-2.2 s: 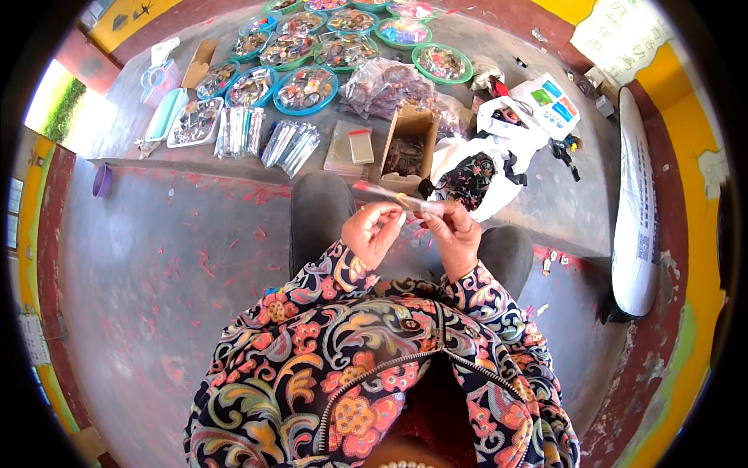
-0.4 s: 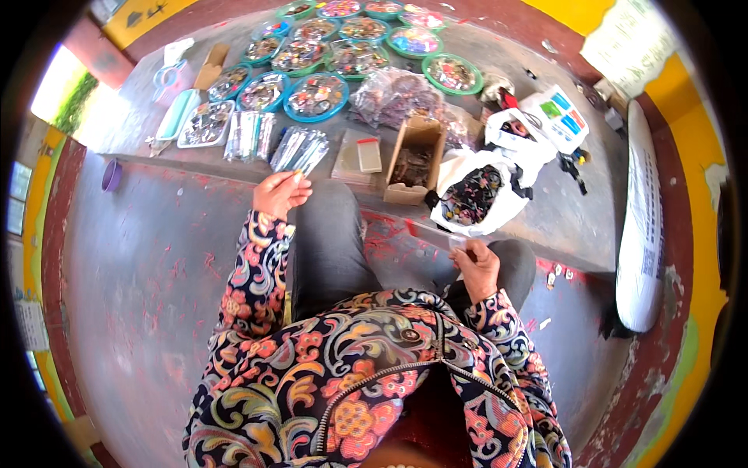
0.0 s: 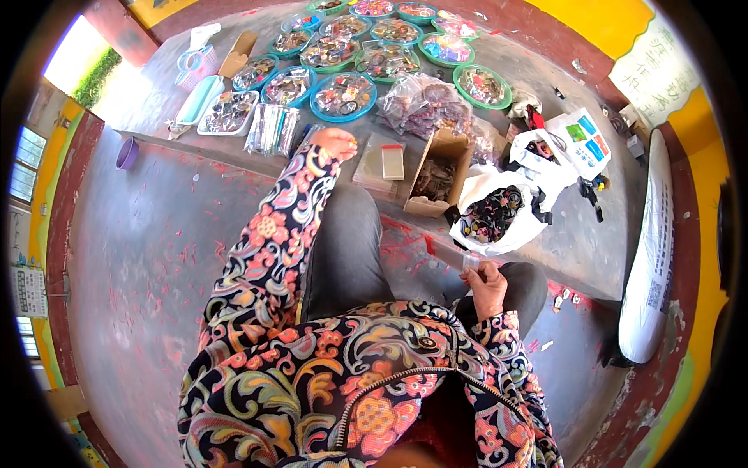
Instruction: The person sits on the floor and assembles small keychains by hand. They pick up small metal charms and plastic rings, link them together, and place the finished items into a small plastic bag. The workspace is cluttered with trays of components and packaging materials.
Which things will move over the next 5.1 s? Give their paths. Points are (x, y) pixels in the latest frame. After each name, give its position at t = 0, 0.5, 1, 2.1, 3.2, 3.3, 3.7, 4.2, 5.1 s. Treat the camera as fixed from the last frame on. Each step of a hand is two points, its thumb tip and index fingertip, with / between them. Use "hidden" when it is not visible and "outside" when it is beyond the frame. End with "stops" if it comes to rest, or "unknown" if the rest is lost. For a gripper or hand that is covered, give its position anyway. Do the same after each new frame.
stack of clear bags with red strip: (470, 263) (467, 262) (426, 246) (360, 231) (358, 241) (357, 241) (353, 234) (349, 240) (349, 240)
single clear plastic bag: hidden hidden hidden hidden (367, 218) (366, 218) (410, 260) (448, 261) (442, 268)
left hand: (352, 144)/(353, 140) (349, 122)/(352, 123) (383, 213)/(392, 202) (343, 225)/(342, 225) (329, 222)/(335, 218) (328, 222)/(337, 220) (387, 246)/(395, 247) (441, 266)/(442, 267) (429, 258)/(435, 261)
right hand: (468, 271)/(469, 273) (466, 270)/(467, 271) (457, 259)/(458, 259) (381, 231)/(385, 233) (381, 245)/(384, 239) (385, 247)/(389, 240) (459, 226)/(447, 227) (464, 263)/(461, 265) (448, 276)/(445, 275)

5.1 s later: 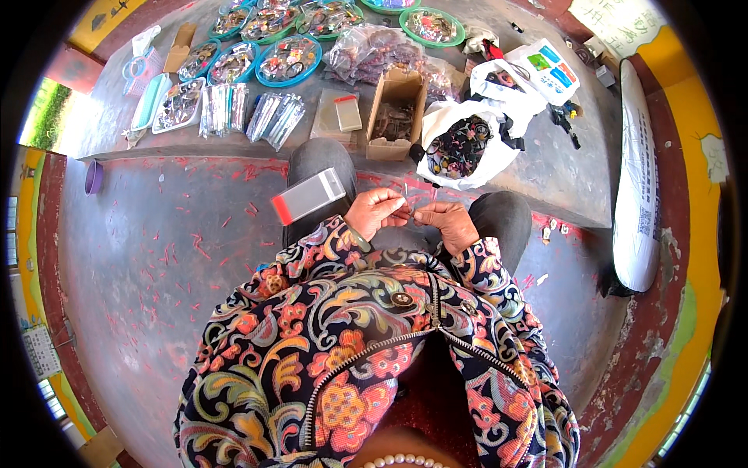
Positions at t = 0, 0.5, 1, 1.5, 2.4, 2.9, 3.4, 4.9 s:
single clear plastic bag: (413, 208) (413, 212) (415, 216) (408, 210) (409, 201) (413, 213) (410, 223) (415, 224)
left hand: (397, 200)/(404, 202) (399, 203)/(407, 205) (402, 208)/(409, 210) (399, 203)/(401, 206) (404, 211)/(395, 211) (406, 221)/(395, 219) (407, 229)/(400, 226) (403, 225)/(415, 207)
right hand: (419, 216)/(417, 216) (420, 214)/(421, 214) (420, 214)/(420, 214) (416, 215)/(413, 209) (424, 211)/(424, 196) (426, 214)/(425, 206) (422, 228)/(419, 220) (426, 219)/(421, 225)

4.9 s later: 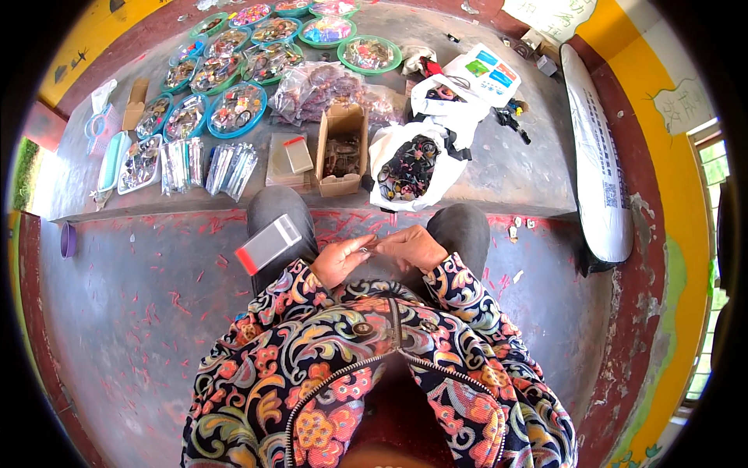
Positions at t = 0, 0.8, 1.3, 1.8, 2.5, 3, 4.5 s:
single clear plastic bag: (374, 253) (377, 256) (377, 251) (374, 262) (368, 245) (358, 243) (371, 253)
left hand: (363, 256)/(372, 237) (366, 258)/(375, 238) (362, 251)/(371, 234) (369, 270)/(375, 246) (370, 263)/(375, 253) (361, 243)/(363, 231) (363, 246)/(367, 241)
right hand: (382, 247)/(380, 253) (383, 250)/(380, 256) (388, 242)/(379, 245) (384, 260)/(382, 261) (381, 252)/(370, 244) (376, 250)/(367, 238) (405, 202)/(398, 199)

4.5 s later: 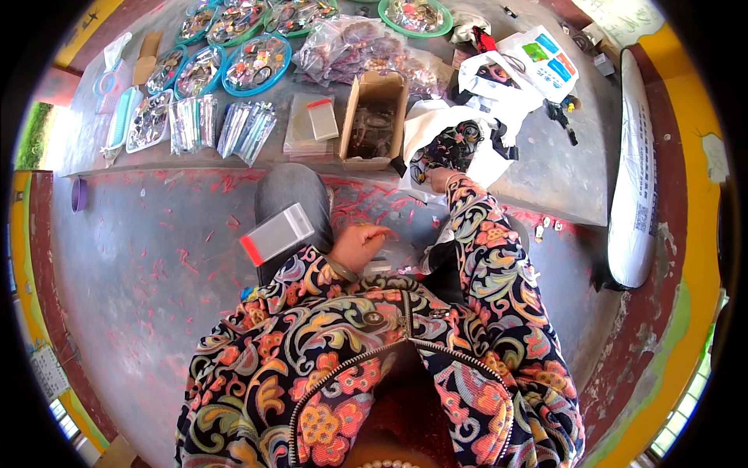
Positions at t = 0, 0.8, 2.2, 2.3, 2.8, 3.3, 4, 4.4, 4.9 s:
pale loop with white charm: hidden hidden (398, 227) (399, 227) (412, 218) (404, 222) (414, 225) (404, 223) (390, 233)
right hand: (436, 183)/(428, 178) (444, 162)/(441, 153) (407, 225)/(401, 222) (408, 227)/(400, 227) (429, 203)/(417, 209) (417, 221)/(411, 223) (423, 209)/(413, 218) (413, 222)/(404, 214) (394, 235)/(392, 228)

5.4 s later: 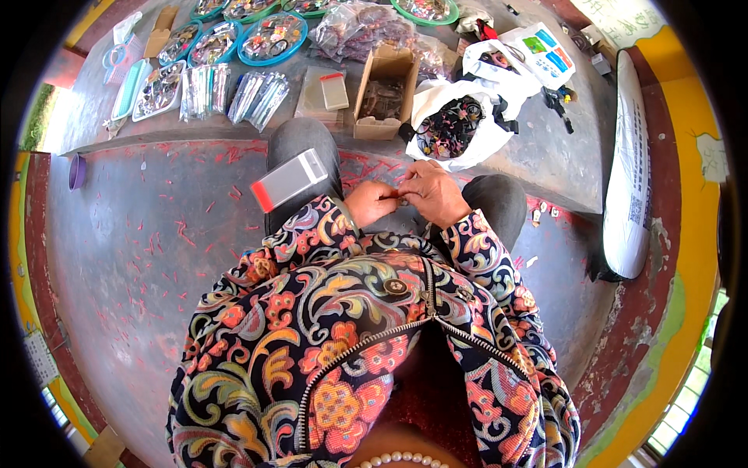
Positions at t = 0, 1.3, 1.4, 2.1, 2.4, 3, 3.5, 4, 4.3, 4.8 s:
pale loop with white charm: hidden (407, 180) (407, 180) (406, 189) (403, 186) (401, 188) (400, 199) stops
left hand: (398, 204)/(398, 201) (393, 191)/(400, 193) (394, 190)/(402, 193) stops

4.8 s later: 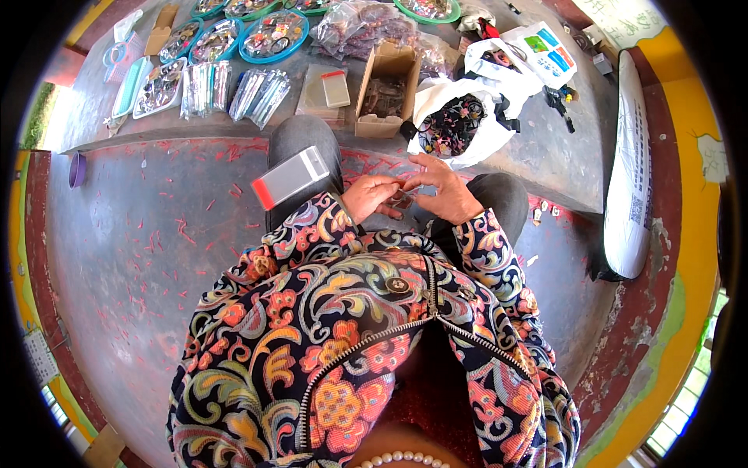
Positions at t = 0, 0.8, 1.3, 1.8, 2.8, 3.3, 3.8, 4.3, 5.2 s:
single clear plastic bag: (400, 198) (398, 197) (396, 197) (401, 184) (398, 185) (394, 188) (396, 196) (410, 180) (404, 187)
pale loop with white charm: (402, 200) hidden hidden (402, 186) (397, 187) (400, 185) (404, 182) (407, 180) (402, 184)
left hand: (395, 184)/(407, 188) (394, 185)/(405, 188) (394, 183)/(405, 187) (389, 177)/(402, 180) (388, 172)/(401, 172) (388, 174)/(403, 173) (394, 184)/(405, 185) (397, 183)/(401, 180) (398, 187)/(405, 186)
right hand: (421, 199)/(409, 190) (415, 200)/(406, 195) (405, 210)/(399, 204) (417, 190)/(409, 172) (421, 180)/(416, 172) (410, 192)/(404, 183) (405, 205)/(400, 197) (429, 172)/(423, 169) (409, 188)/(407, 185)

